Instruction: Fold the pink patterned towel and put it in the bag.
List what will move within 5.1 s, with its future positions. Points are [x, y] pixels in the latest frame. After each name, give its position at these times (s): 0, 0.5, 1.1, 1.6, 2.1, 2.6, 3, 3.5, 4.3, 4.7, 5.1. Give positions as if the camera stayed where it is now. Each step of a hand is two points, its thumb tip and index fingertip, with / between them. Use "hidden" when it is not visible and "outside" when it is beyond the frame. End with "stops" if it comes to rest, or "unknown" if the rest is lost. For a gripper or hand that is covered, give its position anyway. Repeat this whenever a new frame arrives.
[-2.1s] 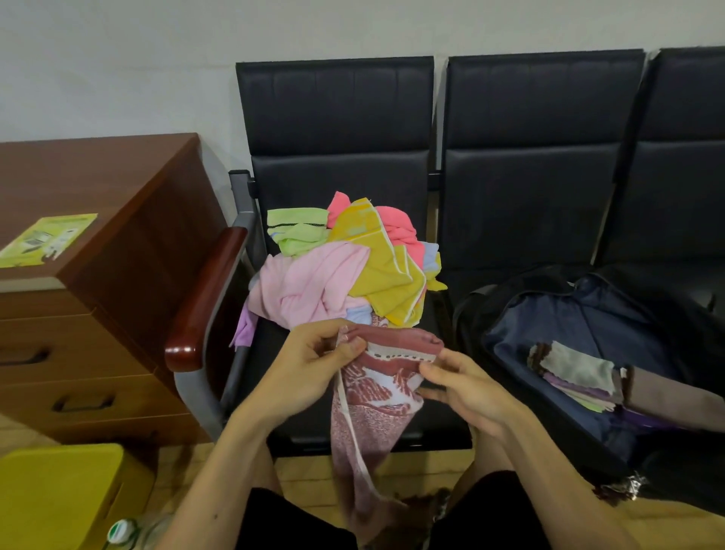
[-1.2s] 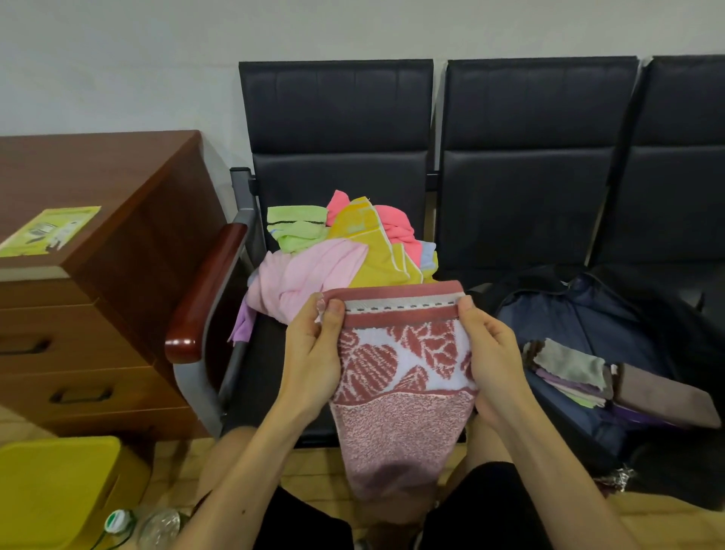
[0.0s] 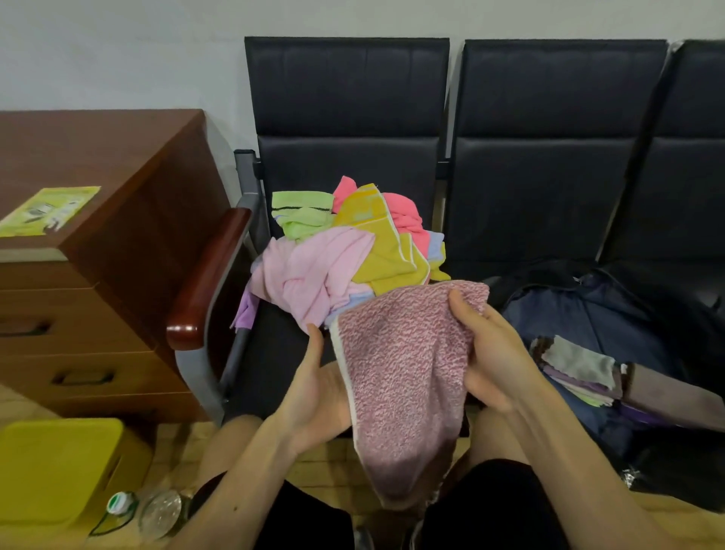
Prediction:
pink patterned towel: [406, 380] [386, 383] [390, 361] [379, 354] [395, 359] [390, 361] [382, 350] [379, 423] [393, 413] [395, 390] [386, 375]
left hand: [329, 316]/[384, 337] [361, 319]/[378, 324] [350, 320]/[359, 304] [345, 308]/[356, 267] [342, 299]/[347, 290] [349, 301]/[348, 300] [355, 285]/[341, 296] [319, 261]/[326, 268] [361, 356]/[324, 313] [356, 375]/[359, 323] [337, 358]/[349, 322]
right hand: [444, 292]/[422, 286] [407, 351]/[406, 335] [426, 305]/[416, 308] [419, 302]/[425, 255] [428, 295]/[428, 277] [439, 292]/[445, 299] [458, 295]/[446, 309] [408, 403]/[397, 392] [420, 369]/[439, 345] [418, 369]/[422, 321] [414, 372]/[404, 318]

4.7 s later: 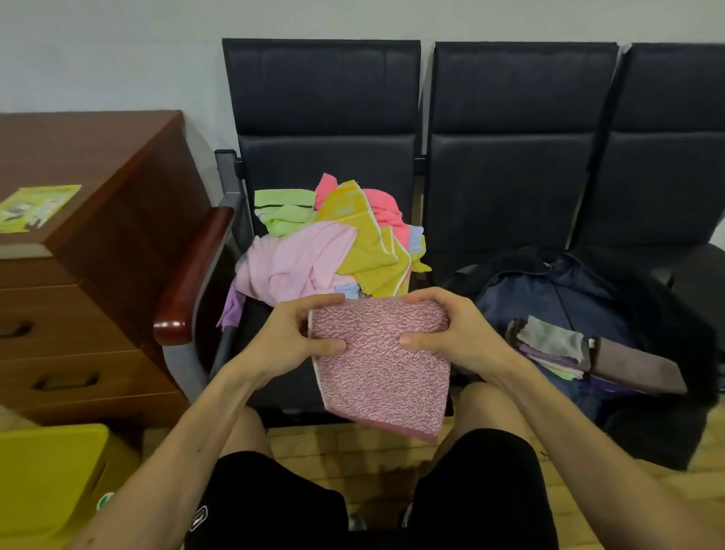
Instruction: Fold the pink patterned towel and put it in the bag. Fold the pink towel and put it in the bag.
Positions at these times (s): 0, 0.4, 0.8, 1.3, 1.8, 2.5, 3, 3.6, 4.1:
pink patterned towel: [381, 363] [371, 350] [371, 348] [378, 345] [398, 330] [499, 381] [575, 307] [545, 309] [536, 296]
left hand: [343, 351]/[344, 303] [325, 337]/[335, 304] [323, 325]/[316, 304] [331, 305]/[331, 299] [356, 255]/[355, 244] [484, 359]/[476, 346] [550, 288]/[524, 280] [530, 317]/[521, 292] [515, 296]/[513, 290]
right hand: [400, 341]/[403, 298] [398, 345]/[387, 297] [399, 315]/[396, 300] [421, 316]/[426, 296] [424, 350]/[425, 316] [528, 376]/[532, 357] [598, 296]/[602, 302] [557, 316]/[576, 286] [553, 293]/[558, 291]

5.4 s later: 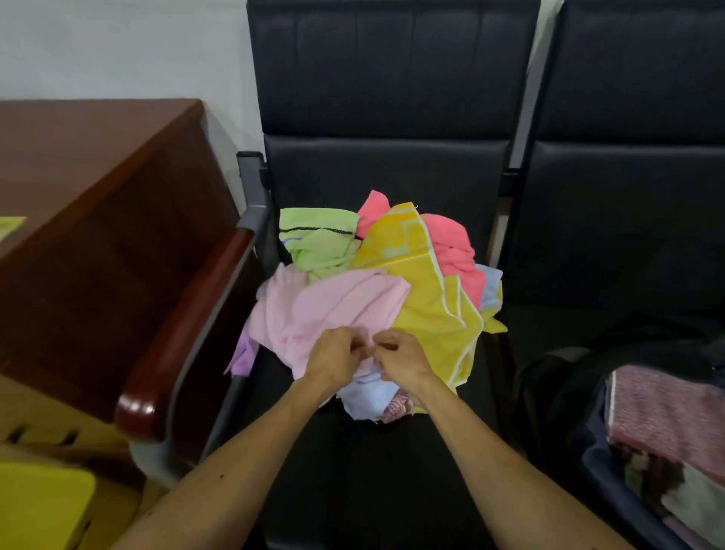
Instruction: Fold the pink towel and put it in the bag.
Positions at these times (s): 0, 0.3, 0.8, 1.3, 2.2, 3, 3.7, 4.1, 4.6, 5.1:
plain light pink towel: [338, 312] [332, 330] [321, 368] [385, 432] outside [400, 528] outside outside outside outside
left hand: [362, 345]/[366, 355] [356, 349]/[349, 363] [320, 303]/[299, 334] unknown
right hand: [372, 348]/[370, 341] [361, 332]/[356, 341] [344, 361]/[325, 353] unknown

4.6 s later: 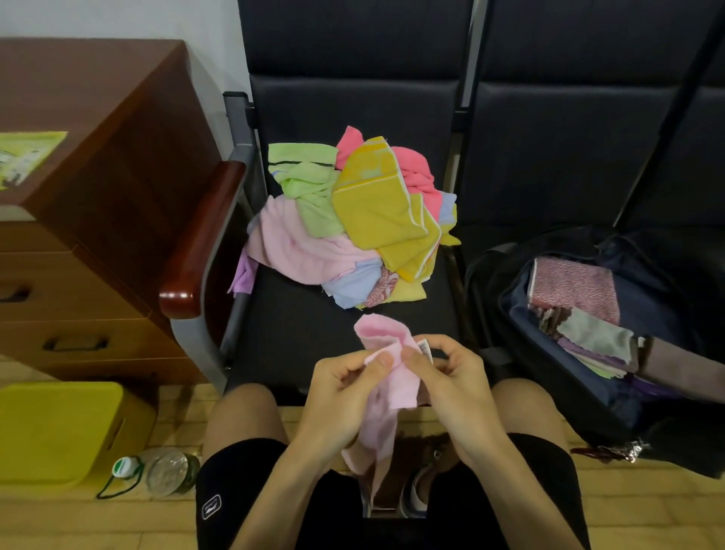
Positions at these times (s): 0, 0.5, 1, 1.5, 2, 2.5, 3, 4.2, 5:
plain light pink towel: [385, 380] [397, 388] [396, 394] [397, 364] [403, 371] [379, 378] [398, 395] [384, 405] [401, 369]
left hand: [389, 355]/[402, 356] [417, 404]/[412, 356] [386, 348]/[400, 351] [341, 313]/[353, 316] [345, 303]/[356, 310] [356, 294]/[373, 297] [335, 302]/[350, 309] [365, 325]/[363, 332] [372, 334]/[356, 284]
right hand: [406, 350]/[400, 344] [418, 351]/[407, 339] [408, 366]/[405, 364] [461, 317]/[468, 308] [485, 313]/[463, 304] [387, 415]/[379, 396] [448, 338]/[421, 320] [414, 371]/[383, 378] [461, 306]/[461, 297]

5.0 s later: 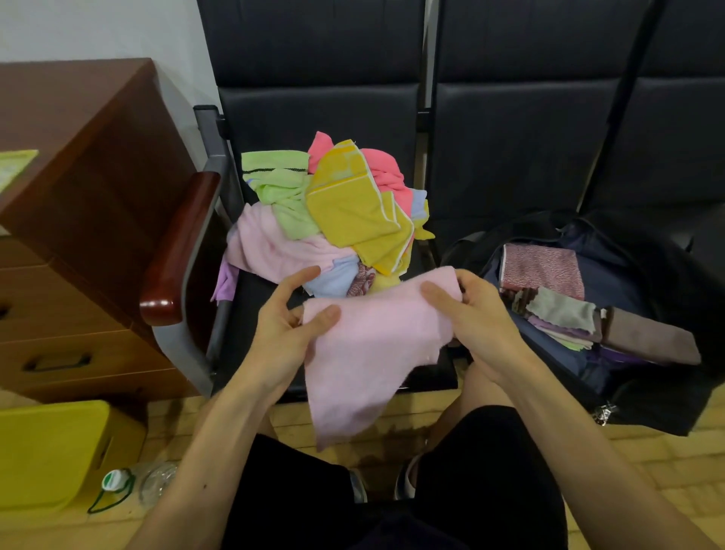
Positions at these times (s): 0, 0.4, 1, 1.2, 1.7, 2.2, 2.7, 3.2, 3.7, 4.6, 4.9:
plain light pink towel: [372, 346] [365, 328] [350, 320] [354, 316] [366, 314] [379, 325] [357, 382] [384, 347] [371, 368] [359, 342] [364, 320]
left hand: [341, 314]/[325, 271] [320, 273]/[311, 253] [301, 266]/[301, 250] [300, 262]/[295, 244] [306, 252]/[301, 252] [326, 245]/[324, 267] [293, 272]/[289, 286] [302, 305]/[370, 319] [346, 321]/[347, 320] [319, 278]/[286, 272] [322, 312]/[320, 271]
right hand: [423, 284]/[423, 277] [405, 285]/[410, 262] [407, 261]/[411, 240] [414, 255]/[416, 233] [431, 239]/[426, 243] [454, 260]/[416, 272] [384, 350]/[364, 361] [425, 288]/[388, 295] [400, 332]/[382, 343] [399, 314]/[402, 290] [394, 301]/[399, 271]

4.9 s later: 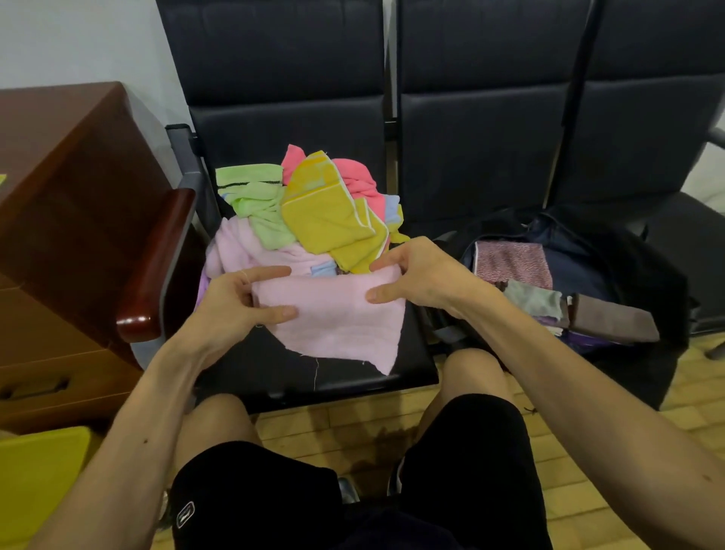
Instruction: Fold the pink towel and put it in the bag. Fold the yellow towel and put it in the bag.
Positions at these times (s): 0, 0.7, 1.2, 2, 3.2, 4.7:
plain light pink towel: [336, 318] [346, 335] [326, 357] [420, 289] [570, 272] [557, 243]
left hand: [295, 313]/[291, 274] [308, 317]/[302, 303] [310, 281]/[306, 278] [376, 284]/[384, 285] [545, 271]/[548, 254] [349, 255]/[348, 260]
right hand: [362, 297]/[368, 270] [393, 296]/[382, 311] [374, 353]/[351, 341] [445, 255]/[432, 255] [583, 277]/[586, 269] [377, 262]/[375, 253]

